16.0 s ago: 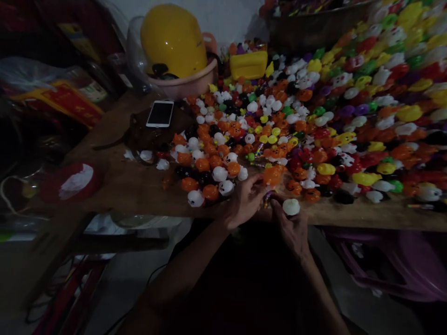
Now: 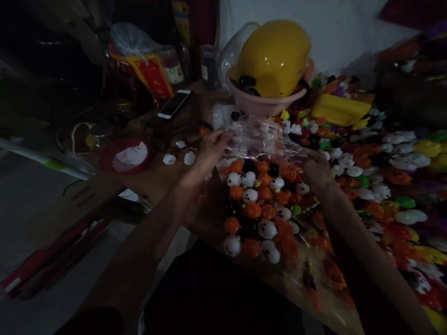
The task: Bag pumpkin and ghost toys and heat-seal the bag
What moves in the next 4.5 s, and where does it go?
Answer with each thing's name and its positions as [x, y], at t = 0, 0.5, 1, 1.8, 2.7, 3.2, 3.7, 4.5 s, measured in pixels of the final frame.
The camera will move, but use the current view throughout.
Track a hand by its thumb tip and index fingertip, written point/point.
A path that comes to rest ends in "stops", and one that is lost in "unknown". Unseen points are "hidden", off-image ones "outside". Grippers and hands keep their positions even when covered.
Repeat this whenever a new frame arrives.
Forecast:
bunch of pumpkin and ghost toys: [257, 209] [257, 209] [257, 209] [261, 274] [259, 288] [267, 294] [269, 285] [289, 298]
clear plastic bag: [262, 141] [263, 138] [252, 154] [283, 182] [293, 187] [292, 187] [282, 200] [290, 198]
left hand: [232, 135]/[234, 138] [228, 137]/[225, 138] unknown
right hand: [293, 152]/[289, 153] [290, 153]/[289, 156] [275, 177]/[269, 182] [289, 236]/[287, 241] unknown

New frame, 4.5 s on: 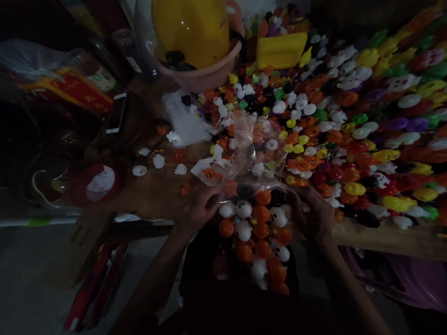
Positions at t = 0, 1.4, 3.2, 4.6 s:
bunch of pumpkin and ghost toys: [253, 233] [250, 238] [252, 230] [245, 207]
clear plastic bag: [253, 156] [259, 156] [239, 164] [239, 168]
left hand: [221, 196]/[220, 190] [218, 237]/[217, 232] [213, 222]/[216, 210] [212, 204]/[210, 195]

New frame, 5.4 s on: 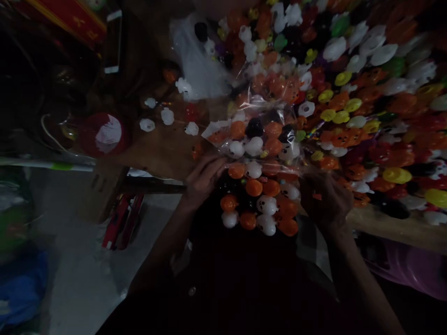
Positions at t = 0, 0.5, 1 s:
bunch of pumpkin and ghost toys: [260, 179] [252, 200] [249, 202]
clear plastic bag: [264, 130] [254, 154] [246, 175]
left hand: [222, 169]/[225, 160] [216, 206]/[197, 212] [202, 242]/[190, 249]
right hand: [301, 178]/[300, 178] [306, 223]/[302, 230] [307, 254]/[297, 257]

